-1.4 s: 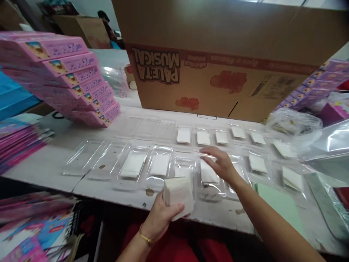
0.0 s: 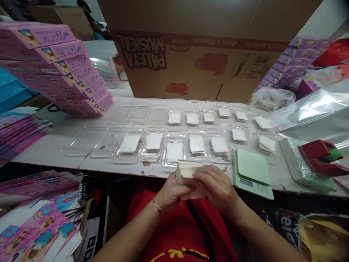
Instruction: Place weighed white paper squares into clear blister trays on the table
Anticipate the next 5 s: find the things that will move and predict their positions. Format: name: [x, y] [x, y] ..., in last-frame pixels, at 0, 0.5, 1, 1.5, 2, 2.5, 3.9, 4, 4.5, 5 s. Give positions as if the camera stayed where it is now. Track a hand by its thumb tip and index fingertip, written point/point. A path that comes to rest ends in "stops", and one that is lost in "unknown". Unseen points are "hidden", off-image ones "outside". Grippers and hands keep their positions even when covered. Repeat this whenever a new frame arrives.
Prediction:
thick stack of white paper squares: [188, 177] [206, 182] [206, 185] [208, 186] [208, 185] [206, 183] [206, 180] [206, 181] [205, 180] [207, 187]
left hand: [197, 189]/[199, 173] [208, 186]/[211, 178] [212, 189]/[210, 177] [215, 190]/[211, 177] [214, 189]/[211, 176] [213, 187]/[210, 174] unknown
right hand: [201, 182]/[194, 177] [258, 158]/[256, 159] [269, 158]/[268, 153] [270, 158]/[268, 155] [260, 162]/[259, 159] [253, 168]/[252, 169] [208, 198]/[208, 199] [209, 197]/[208, 199] [212, 197]/[209, 190] [218, 187]/[212, 182]

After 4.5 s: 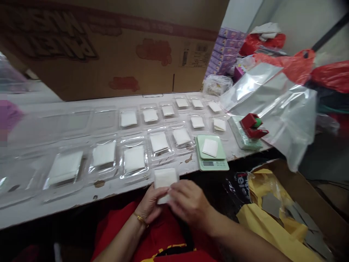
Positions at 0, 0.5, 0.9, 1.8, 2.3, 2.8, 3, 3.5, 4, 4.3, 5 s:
thick stack of white paper squares: [165, 183] [166, 191] [164, 193] [162, 193] [161, 190] [166, 186] [169, 186] [168, 187] [170, 189] [170, 189] [156, 199]
left hand: [170, 189]/[173, 178] [172, 198]/[174, 184] [170, 198]/[172, 182] [168, 198]/[170, 179] [167, 195]/[168, 179] [171, 191]/[173, 176] [172, 190]/[174, 176] [171, 189]/[176, 180] [173, 191]/[177, 182] [173, 191]/[178, 183] [158, 203]/[163, 190]
right hand: [172, 200]/[169, 193] [175, 188]/[170, 185] [176, 187]/[170, 184] [181, 188]/[171, 182] [176, 187]/[170, 184] [176, 191]/[172, 184] [184, 182]/[178, 173] [218, 143]/[217, 136] [227, 142]/[225, 138] [217, 143]/[215, 138] [212, 150]/[215, 149]

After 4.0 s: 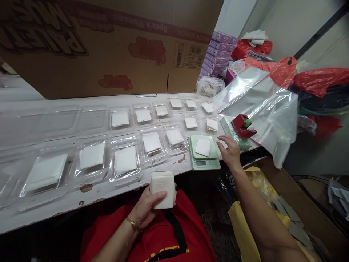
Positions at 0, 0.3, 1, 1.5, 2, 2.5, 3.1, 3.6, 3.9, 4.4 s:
thick stack of white paper squares: [162, 190] [162, 190] [148, 201] [31, 256] outside outside [105, 207] [134, 194] [158, 185] [163, 189]
small batch of white paper squares: [203, 147] [203, 147] [205, 152] [49, 175] outside stops
small batch of white paper squares: hidden hidden hidden hidden hidden hidden hidden hidden [167, 183] [202, 148]
left hand: [166, 193]/[170, 183] [166, 193]/[171, 184] [150, 205]/[156, 191] [29, 260]/[48, 232] outside outside/[40, 227] [117, 209]/[123, 186] [143, 197]/[146, 178] [161, 191]/[165, 178] [166, 192]/[170, 184]
right hand: [219, 142]/[217, 138] [210, 143]/[208, 138] [205, 150]/[208, 149] [30, 170]/[40, 165] outside [36, 241]/outside [130, 206]/[111, 207] [150, 191]/[138, 190] [177, 170]/[173, 171] [207, 142]/[206, 139]

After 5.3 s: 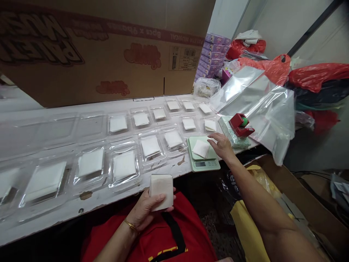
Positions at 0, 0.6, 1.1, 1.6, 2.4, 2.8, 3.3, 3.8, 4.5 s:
thick stack of white paper squares: [161, 191] [156, 194] [103, 209] [52, 223] [100, 208] [121, 199] [149, 184] [164, 188] [164, 188]
small batch of white paper squares: [201, 148] [200, 149] [125, 134] [91, 127] stops
left hand: [166, 194]/[168, 185] [160, 197]/[164, 186] [103, 213]/[115, 199] [52, 223]/[73, 205] [114, 217]/[121, 201] [136, 206]/[141, 188] [157, 190]/[161, 177] [166, 190]/[171, 181] [168, 189]/[169, 177]
right hand: [209, 141]/[208, 137] [204, 150]/[206, 147] [125, 131]/[127, 129] [84, 126]/[81, 120] [121, 205]/[107, 209] [140, 204]/[126, 205] [159, 185]/[154, 185] [205, 141]/[206, 142] [216, 138]/[214, 135]

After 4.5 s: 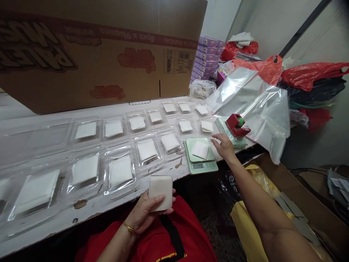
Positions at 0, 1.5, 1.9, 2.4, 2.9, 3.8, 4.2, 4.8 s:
left hand: [165, 194]/[166, 181] [162, 200]/[165, 189] [162, 201]/[166, 190] [163, 199]/[167, 187] [169, 201]/[171, 193] [164, 202]/[167, 189] [161, 201]/[165, 189] [160, 199]/[165, 188]
right hand: [213, 140]/[211, 137] [165, 191]/[160, 190] [168, 192]/[165, 194] [203, 145]/[204, 140] [169, 195]/[166, 190] [167, 190]/[163, 191] [170, 190]/[163, 186] [196, 157]/[196, 158]

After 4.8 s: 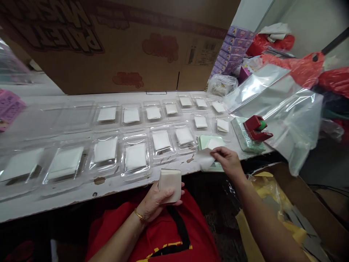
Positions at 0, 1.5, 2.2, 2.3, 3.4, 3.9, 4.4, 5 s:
thick stack of white paper squares: [170, 186] [175, 187] [170, 187] [169, 187] [101, 213] [54, 221] outside [69, 223]
small batch of white paper squares: [214, 148] [214, 148] [214, 148] [214, 148] hidden [63, 122] [77, 123] [77, 123]
left hand: [174, 189]/[178, 179] [179, 193]/[182, 182] [174, 189]/[177, 181] [173, 189]/[175, 181] [101, 215]/[114, 200] unknown
right hand: [212, 154]/[211, 154] [186, 183]/[182, 183] [217, 143]/[219, 137] [215, 145]/[217, 136] unknown

